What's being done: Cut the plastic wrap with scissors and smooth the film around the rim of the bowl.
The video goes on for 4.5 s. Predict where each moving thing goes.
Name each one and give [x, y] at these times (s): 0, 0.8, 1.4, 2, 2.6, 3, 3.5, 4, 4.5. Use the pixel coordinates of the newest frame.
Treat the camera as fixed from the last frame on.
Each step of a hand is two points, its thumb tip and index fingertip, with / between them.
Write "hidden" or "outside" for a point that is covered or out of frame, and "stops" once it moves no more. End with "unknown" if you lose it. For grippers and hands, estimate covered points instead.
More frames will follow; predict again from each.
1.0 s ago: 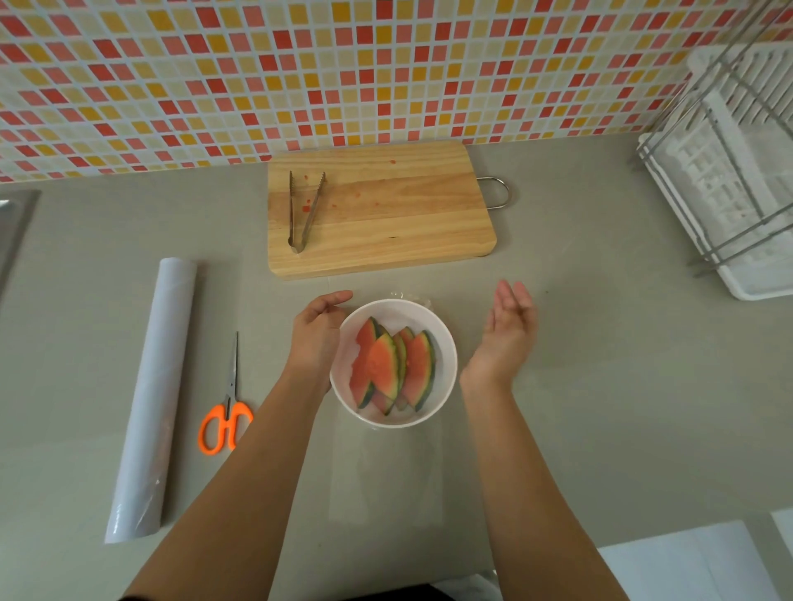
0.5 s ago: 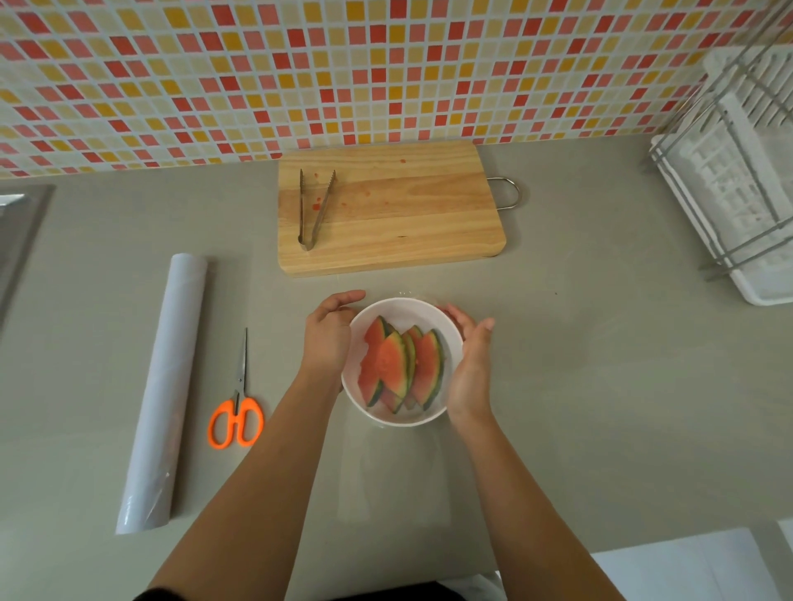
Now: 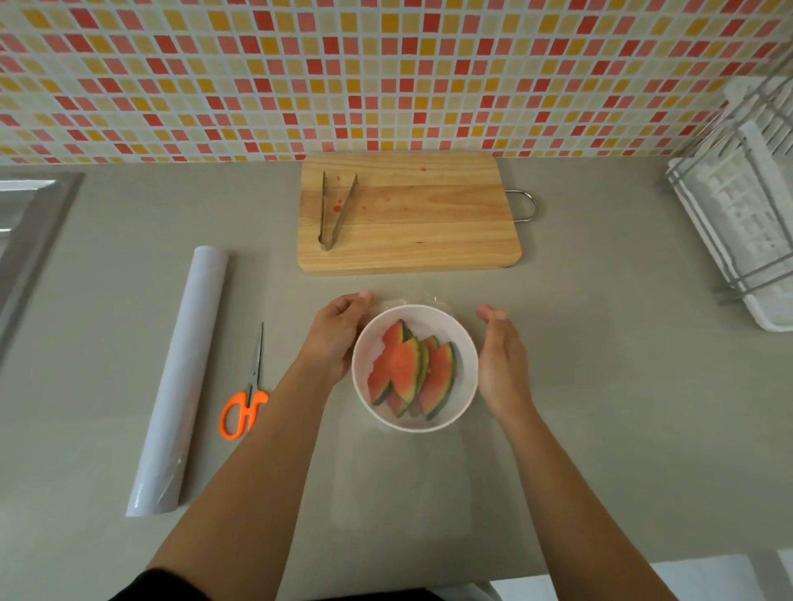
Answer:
white bowl of watermelon slices: [415, 368] [412, 367] [412, 366] [417, 365] [416, 364] [406, 348] [400, 342] stops
left hand: [361, 291]/[376, 301] [371, 321]/[372, 307] [319, 332]/[328, 313] [336, 324]/[372, 311] [315, 324]/[339, 310] [298, 334]/[314, 313] [319, 324]/[348, 301] [317, 323]/[347, 321] [330, 342]/[355, 325]
right hand: [493, 311]/[470, 304] [461, 320]/[447, 285] [484, 318]/[503, 300] [488, 297]/[431, 299] [468, 292]/[442, 313] [483, 297]/[426, 308] [474, 304]/[435, 290] [467, 277]/[420, 314] [468, 280]/[411, 295]

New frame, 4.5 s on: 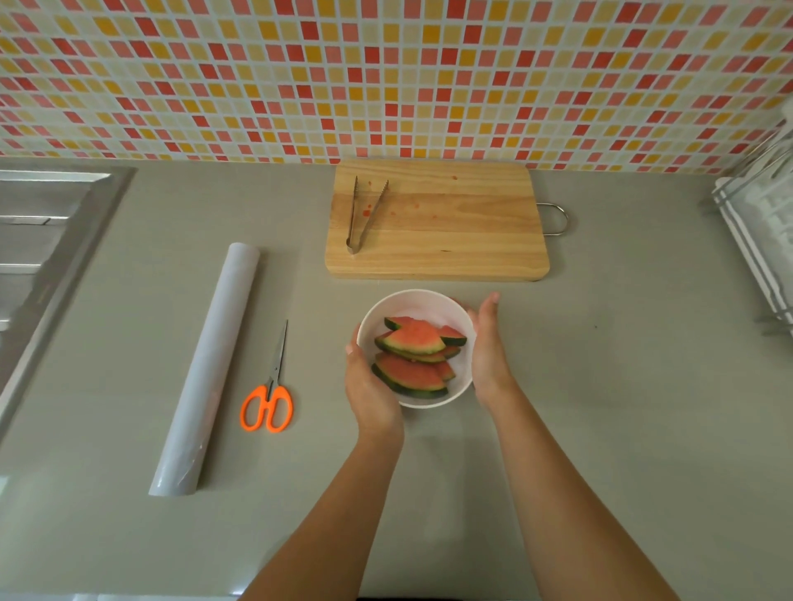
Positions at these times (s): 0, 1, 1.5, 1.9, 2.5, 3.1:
white bowl of watermelon slices: [418, 348] [426, 338] [420, 337] [421, 346] [423, 339] [433, 309]
left hand: [350, 344]/[376, 328] [358, 283]/[403, 302] [354, 283]/[407, 305] [354, 294]/[365, 301] [364, 338]/[379, 327] [375, 310]/[386, 302]
right hand: [492, 291]/[434, 303] [508, 302]/[442, 309] [517, 307]/[439, 314] [497, 307]/[460, 330] [428, 404]/[455, 331] [439, 364]/[467, 302]

